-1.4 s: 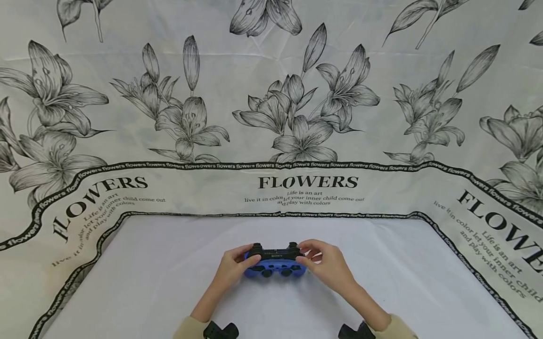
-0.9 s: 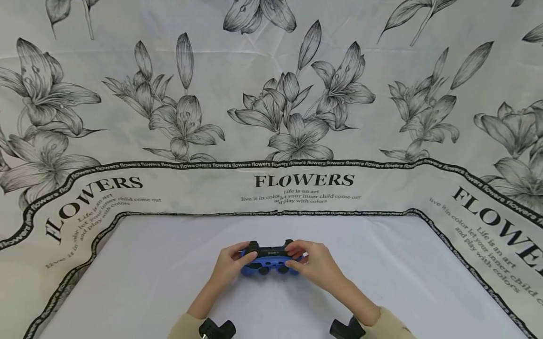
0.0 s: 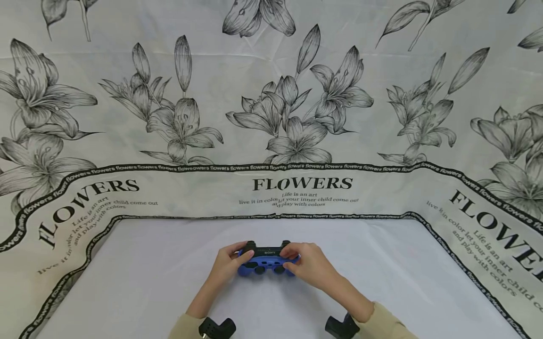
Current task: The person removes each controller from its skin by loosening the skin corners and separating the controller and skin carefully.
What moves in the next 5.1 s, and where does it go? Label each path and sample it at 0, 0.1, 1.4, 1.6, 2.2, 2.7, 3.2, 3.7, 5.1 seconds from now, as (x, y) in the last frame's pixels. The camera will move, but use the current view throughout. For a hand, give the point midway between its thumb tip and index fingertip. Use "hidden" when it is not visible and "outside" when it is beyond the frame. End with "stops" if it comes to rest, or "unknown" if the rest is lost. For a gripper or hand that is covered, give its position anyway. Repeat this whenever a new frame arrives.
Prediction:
right hand: (290, 261) (290, 260) (287, 259) (285, 261) (286, 264) (286, 271) (292, 278) (294, 278) (283, 263)

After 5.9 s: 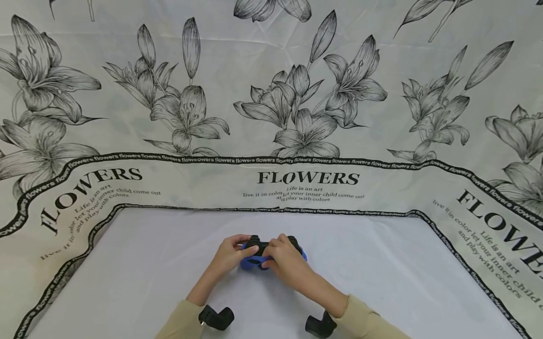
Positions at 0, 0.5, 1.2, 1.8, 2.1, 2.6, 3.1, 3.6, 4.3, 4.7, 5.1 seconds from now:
blue silicone controller skin: (259, 262) (257, 267) (256, 265) (258, 265) (261, 265) (273, 268) stops
left hand: (264, 241) (264, 241) (265, 240) (264, 241) (263, 241) (261, 246) (255, 251) (253, 253) (252, 255) stops
right hand: (271, 262) (269, 272) (276, 267) (278, 264) (281, 261) (304, 244) (309, 255) stops

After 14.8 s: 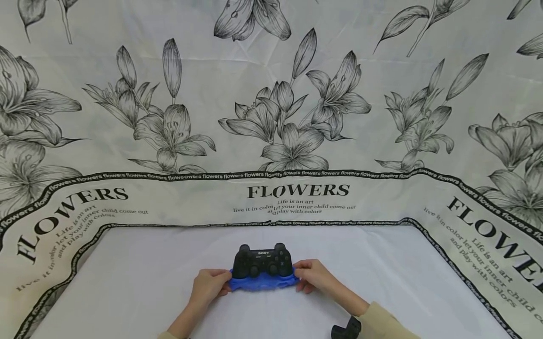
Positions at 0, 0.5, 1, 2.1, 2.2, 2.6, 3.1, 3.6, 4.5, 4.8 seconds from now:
left hand: (239, 274) (237, 277) (238, 281) (245, 283) (245, 283) (246, 285) (246, 277) (246, 271) (246, 273) (247, 277)
right hand: (301, 270) (301, 279) (302, 280) (302, 286) (302, 286) (303, 279) (303, 273) (301, 269) (301, 273) (302, 275)

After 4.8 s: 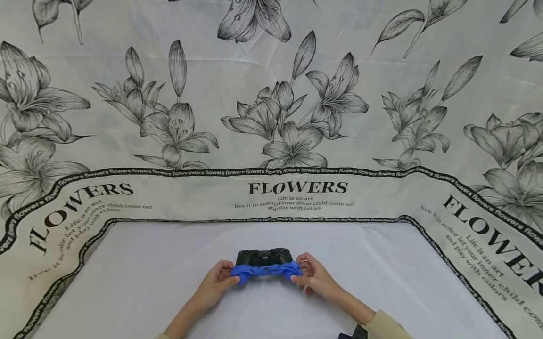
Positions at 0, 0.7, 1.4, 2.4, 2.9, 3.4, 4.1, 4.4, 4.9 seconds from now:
blue silicone controller skin: (266, 270) (267, 268) (265, 264) (265, 274) (265, 278) (264, 280) stops
left hand: (247, 271) (247, 266) (247, 263) (247, 273) (247, 279) stops
right hand: (301, 269) (302, 266) (301, 264) (300, 273) (300, 280) (301, 282) (299, 283) stops

